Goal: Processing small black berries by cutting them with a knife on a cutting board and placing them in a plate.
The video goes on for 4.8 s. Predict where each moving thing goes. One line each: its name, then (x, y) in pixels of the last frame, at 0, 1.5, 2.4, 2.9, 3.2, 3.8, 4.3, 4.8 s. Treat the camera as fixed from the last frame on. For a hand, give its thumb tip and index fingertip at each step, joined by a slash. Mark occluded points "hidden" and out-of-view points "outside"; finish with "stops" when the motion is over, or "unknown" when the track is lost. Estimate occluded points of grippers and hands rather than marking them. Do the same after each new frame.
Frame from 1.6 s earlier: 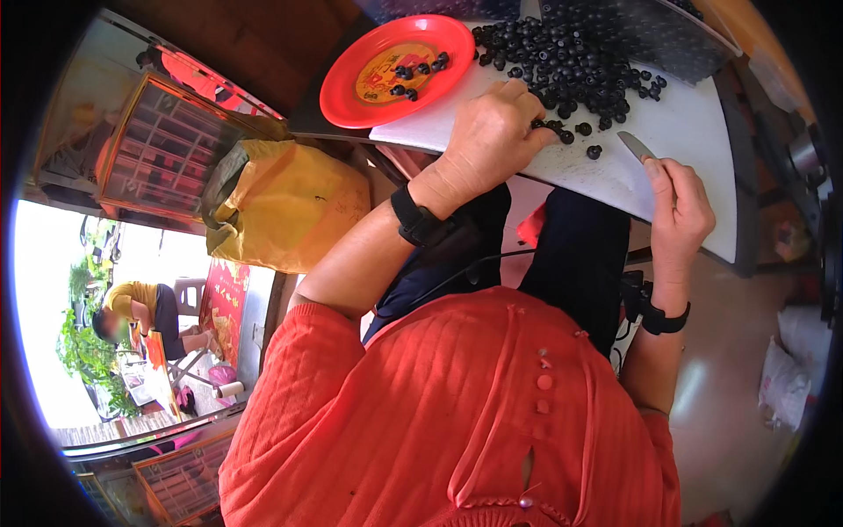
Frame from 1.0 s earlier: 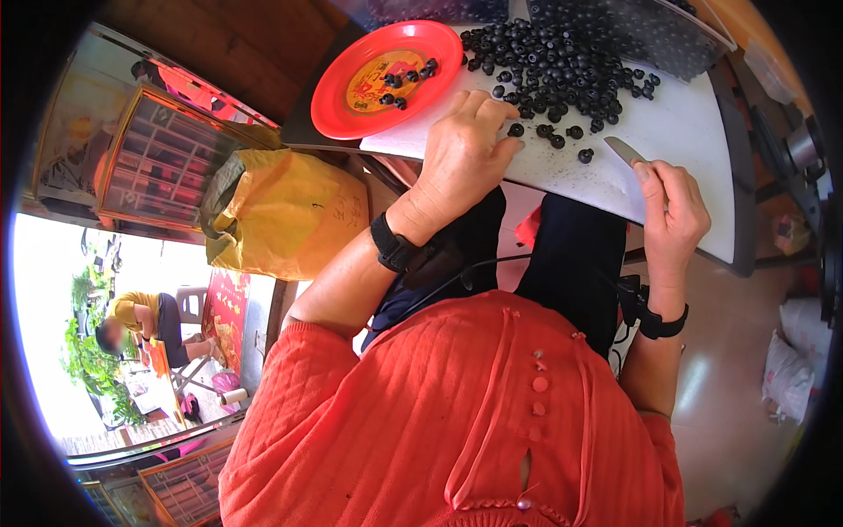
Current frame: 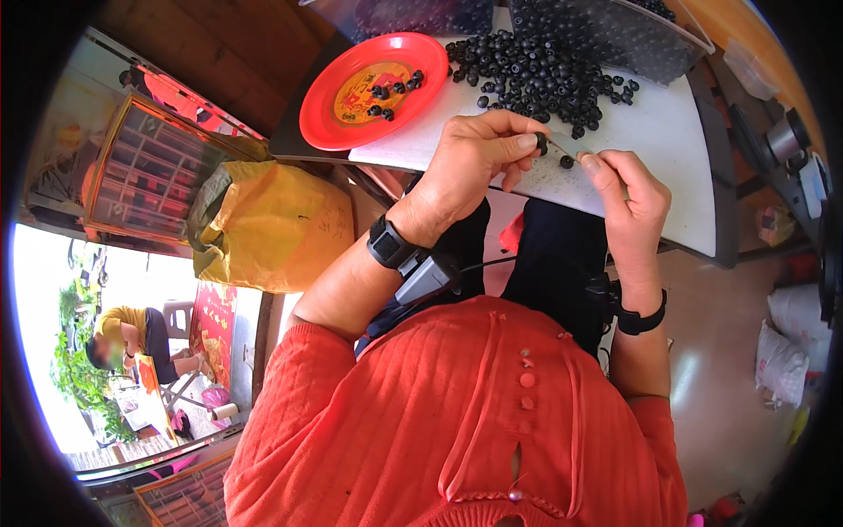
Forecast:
small knife: (569, 154) (571, 147) (566, 149) (566, 151) (583, 145) (612, 152) (615, 145) (603, 145)
left hand: (529, 136)/(543, 129) (534, 135)/(552, 126) (531, 135)/(554, 126) (527, 134)/(550, 129) (527, 129)/(549, 124) (439, 88)/(440, 76) (544, 173)/(561, 169) (560, 169)/(552, 155)
right hand: (587, 158)/(596, 164) (588, 156)/(596, 165) (585, 158)/(592, 163) (578, 159)/(592, 162) (596, 156)/(601, 160) (628, 161)/(635, 163) (630, 161)/(633, 159) (621, 156)/(626, 155)

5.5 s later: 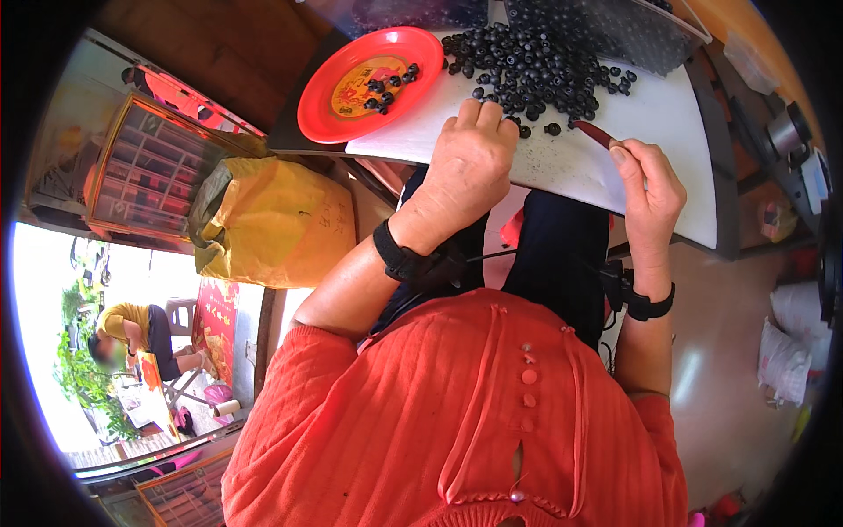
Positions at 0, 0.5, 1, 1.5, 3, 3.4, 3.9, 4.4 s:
small knife: (599, 136) (570, 138) (561, 142) (560, 142) (584, 140) (580, 140) (577, 137) (568, 143)
left hand: (502, 146)/(507, 137) (502, 144)/(508, 135) (521, 135)/(534, 127) (526, 138)/(547, 122) (420, 78)/(423, 65) (518, 139)/(526, 127) (524, 144)/(531, 132) (532, 138)/(544, 132)
right hand: (617, 148)/(623, 148) (587, 148)/(597, 154) (576, 146)/(587, 158) (577, 147)/(587, 161) (595, 147)/(599, 154) (594, 148)/(599, 154) (593, 145)/(599, 153) (584, 150)/(591, 163)

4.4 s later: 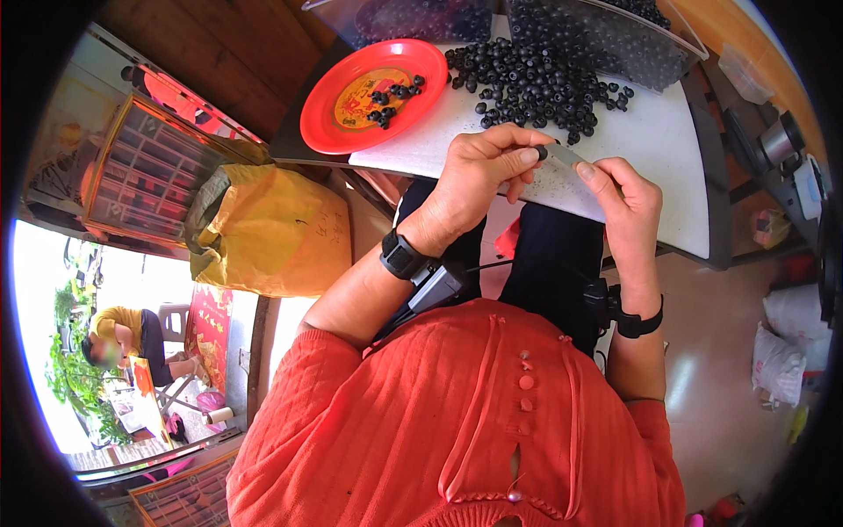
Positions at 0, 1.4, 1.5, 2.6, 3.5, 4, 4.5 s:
small knife: (568, 158) (562, 165) (580, 157) (586, 151) (564, 158) stops
small black berry: (540, 153) (537, 152) (511, 121) hidden hidden hidden hidden
small black berry: (553, 144) (553, 144) (553, 144) (539, 143) (540, 151) stops
left hand: (533, 154)/(544, 147) (530, 151)/(549, 141) (499, 123)/(515, 108) (534, 151)/(541, 139) (528, 147)/(543, 139) stops
right hand: (583, 165)/(589, 178) (577, 173)/(586, 182) (592, 169)/(596, 178) (600, 162)/(599, 171) (579, 167)/(584, 181) stops

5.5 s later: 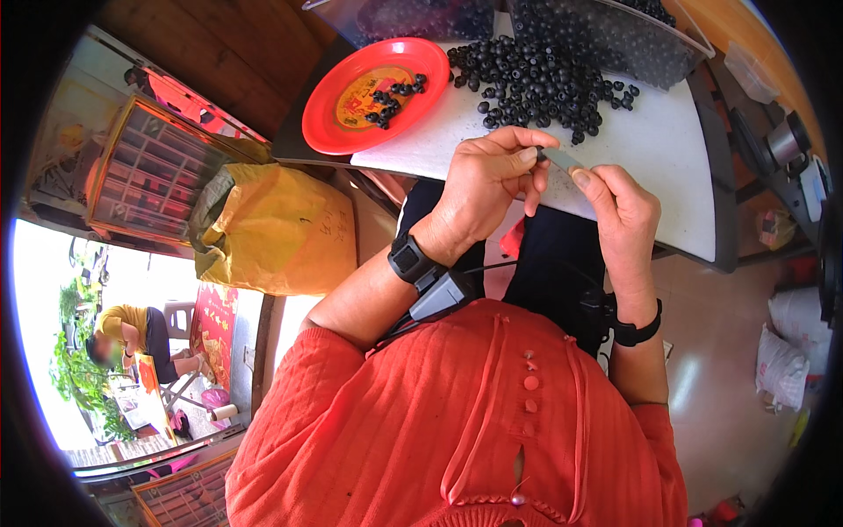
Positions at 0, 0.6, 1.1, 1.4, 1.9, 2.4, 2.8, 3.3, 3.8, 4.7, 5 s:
small knife: (564, 159) (591, 165) (595, 161) (591, 158) (565, 153) (564, 154) (561, 156) (579, 161) stops
small black berry: (540, 154) (416, 122) (331, 112) (331, 112) (331, 112) (331, 112) (331, 112) hidden hidden hidden hidden
small black berry: hidden (531, 139) (535, 144) (537, 146) (541, 151) (539, 147) (536, 147) (379, 68) hidden hidden hidden
left hand: (529, 145)/(551, 142) (379, 77)/(384, 65) (527, 145)/(532, 135) (527, 158)/(532, 151) (533, 148)/(543, 140) (528, 145)/(545, 134) (528, 146)/(548, 134) (376, 68)/(380, 49) (521, 135)/(526, 126) (531, 142)/(523, 131) (522, 156)/(527, 146)
right hand: (580, 173)/(590, 182) (603, 176)/(601, 183) (607, 176)/(604, 180) (604, 174)/(603, 180) (579, 166)/(583, 181) (580, 164)/(585, 182) (577, 166)/(583, 182) (591, 171)/(594, 186) (598, 171)/(597, 180) (596, 172)/(597, 182) (591, 171)/(594, 186)

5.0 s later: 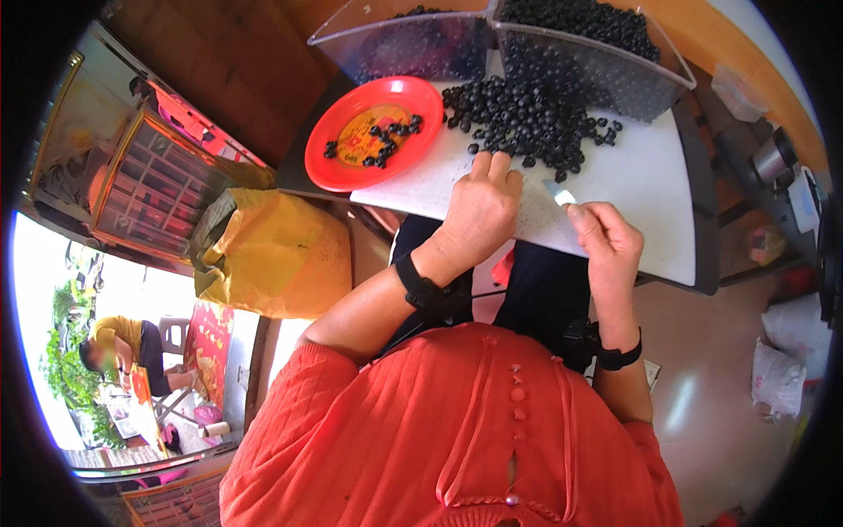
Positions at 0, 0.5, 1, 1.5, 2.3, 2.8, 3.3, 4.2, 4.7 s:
small knife: (562, 196) (554, 191) (531, 187) (536, 189) (532, 193) (551, 188) (552, 184) (541, 187) (540, 186)
small black berry: hidden hidden (513, 189) (512, 186) (508, 185) (483, 160) hidden hidden hidden
left hand: (510, 193)/(514, 184) (508, 194)/(510, 187) (504, 182)/(511, 182) (501, 183)/(516, 177) (499, 183)/(519, 171) (472, 165)/(485, 149) (481, 157)/(464, 153) (478, 171)/(476, 161) (493, 178)/(494, 164)
right hand: (572, 207)/(575, 220) (566, 202)/(573, 216) (542, 194)/(550, 207) (550, 197)/(556, 209) (548, 200)/(557, 213) (562, 200)/(565, 208) (565, 196)/(565, 203) (555, 198)/(558, 203) (555, 196)/(559, 204)

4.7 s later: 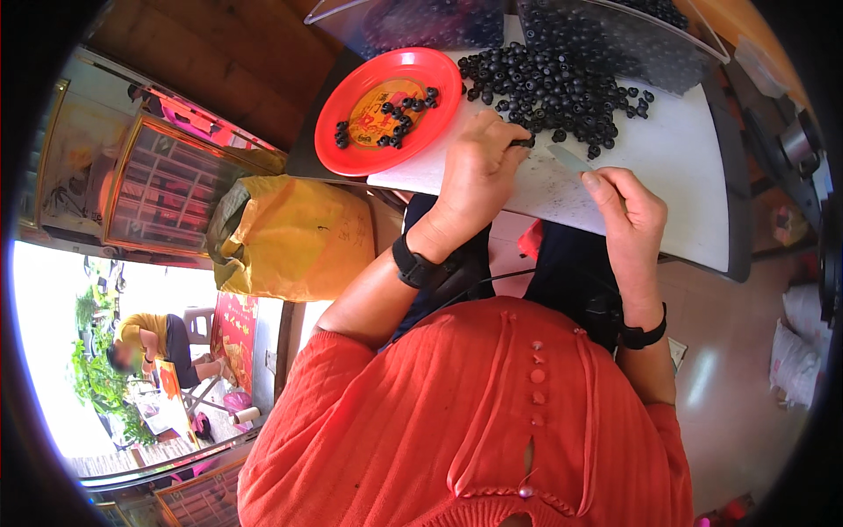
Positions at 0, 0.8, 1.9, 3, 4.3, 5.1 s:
small knife: (573, 162) (570, 164) (566, 165) (597, 156) (572, 159) (568, 162)
small black berry: (527, 141) (544, 156) (539, 156) hidden hidden hidden
left hand: (521, 153)/(522, 138) (534, 155)/(550, 144) (530, 153)/(550, 145) (532, 155)/(536, 145) (525, 149)/(539, 142) (533, 155)/(551, 139)
right hand: (590, 174)/(593, 182) (588, 175)/(593, 182) (586, 178)/(592, 185) (608, 173)/(607, 176) (590, 173)/(595, 180) (585, 176)/(594, 183)

